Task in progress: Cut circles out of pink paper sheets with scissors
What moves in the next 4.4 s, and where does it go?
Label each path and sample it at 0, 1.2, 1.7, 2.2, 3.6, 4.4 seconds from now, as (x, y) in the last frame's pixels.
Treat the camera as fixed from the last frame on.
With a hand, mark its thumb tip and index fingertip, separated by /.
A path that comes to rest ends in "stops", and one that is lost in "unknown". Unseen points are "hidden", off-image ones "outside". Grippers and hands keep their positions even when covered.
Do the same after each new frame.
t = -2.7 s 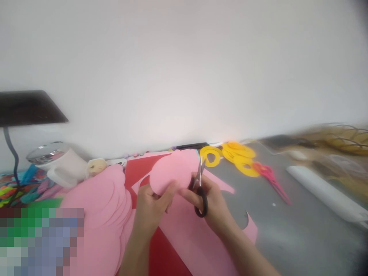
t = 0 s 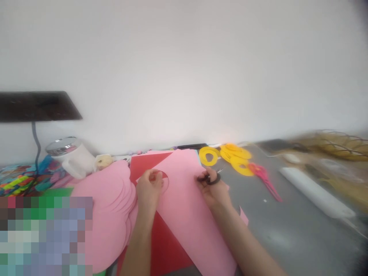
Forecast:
black-handled scissors: (208, 179) (200, 179) (197, 179) (187, 189) (191, 185) (190, 185)
pink paper sheet with circular cutouts: (190, 211) (143, 156) hidden hidden (150, 162) (149, 162)
left hand: (162, 173)/(160, 173) (145, 163)/(143, 180) unknown
right hand: (205, 166)/(209, 175) (187, 178)/(190, 176) (181, 179)/(184, 176) (174, 197)/(180, 194) (176, 191)/(186, 190) (174, 191)/(183, 193)

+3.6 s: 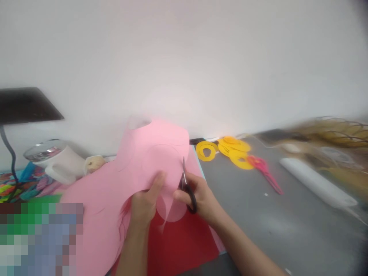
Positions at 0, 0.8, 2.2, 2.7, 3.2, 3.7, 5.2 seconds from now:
left hand: (161, 172)/(157, 173) (161, 171)/(152, 168) (164, 173)/(154, 165) (164, 173)/(153, 164) (163, 174)/(157, 172) (163, 173)/(156, 171) (162, 177)/(150, 163)

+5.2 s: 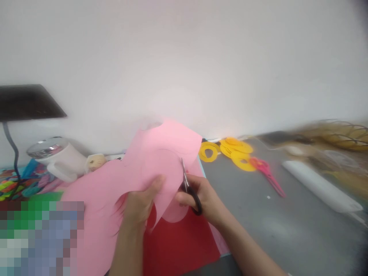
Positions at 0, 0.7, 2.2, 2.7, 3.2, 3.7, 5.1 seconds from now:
pink paper sheet with circular cutouts: (145, 164) (147, 165) (148, 167) (148, 167) (148, 168) (147, 168) (153, 171)
left hand: (164, 176)/(152, 162) (166, 180)/(156, 165) (163, 179)/(155, 168) (163, 180)/(153, 166) (163, 182)/(156, 170) (162, 180)/(152, 165) (161, 185)/(155, 174)
right hand: (169, 199)/(183, 196) (170, 202)/(185, 194) (170, 206)/(186, 196) (170, 204)/(188, 197) (172, 205)/(188, 197) (175, 203)/(190, 199) (173, 211)/(196, 200)

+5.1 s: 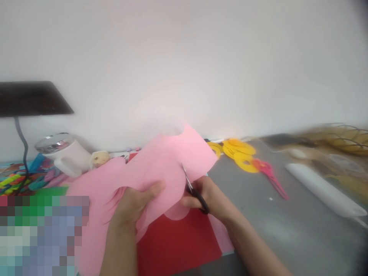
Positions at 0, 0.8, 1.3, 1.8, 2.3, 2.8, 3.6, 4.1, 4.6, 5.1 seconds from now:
black-handled scissors: (193, 190) (204, 177) (193, 183) (190, 184) (194, 183) (194, 183) (194, 183) (192, 184) (190, 188) (191, 187)
pink paper sheet with circular cutouts: (157, 169) (190, 156) (187, 158) (172, 158) (180, 159) (181, 158) (180, 158) (178, 159) stops
left hand: (166, 183)/(159, 173) (152, 173)/(168, 170) (170, 163)/(179, 169) (172, 163)/(171, 160) (173, 164)/(163, 150) (173, 164)/(163, 149) stops
right hand: (177, 209)/(199, 198) (186, 179)/(192, 185) (175, 189)/(186, 186) (175, 192)/(179, 198) (175, 189)/(190, 190) (175, 190)/(191, 191) (177, 191)/(187, 192) (176, 191)/(186, 192) (172, 195)/(186, 191) (173, 194)/(186, 190)

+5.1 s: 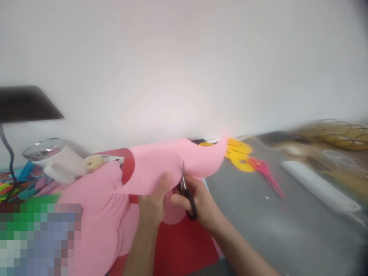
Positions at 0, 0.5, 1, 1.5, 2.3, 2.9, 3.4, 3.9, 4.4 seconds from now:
left hand: (170, 174)/(162, 165) (170, 173)/(162, 164) (169, 175)/(162, 165) (168, 174)/(162, 168) (166, 175)/(155, 158) (165, 175)/(151, 156) (165, 173)/(152, 156) (169, 175)/(157, 160) (169, 176)/(158, 161)

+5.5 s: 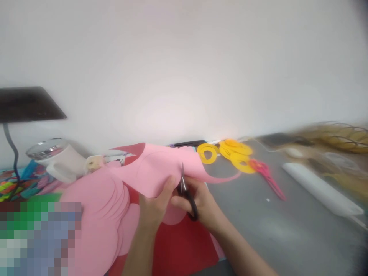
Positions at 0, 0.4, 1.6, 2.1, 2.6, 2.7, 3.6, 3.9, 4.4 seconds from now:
left hand: (173, 174)/(169, 175) (173, 175)/(173, 187) (170, 176)/(168, 175) (171, 173)/(166, 173) (174, 175)/(170, 178) (175, 175)/(168, 174) (170, 176)/(165, 173) (169, 175)/(165, 173) (174, 175)/(167, 170)
right hand: (167, 202)/(181, 197) (167, 207)/(180, 197) (165, 207)/(175, 199) (163, 204)/(175, 198) (166, 206)/(177, 198) (165, 206)/(177, 198) (164, 205)/(179, 201) (163, 205)/(173, 200) (164, 204)/(178, 198)

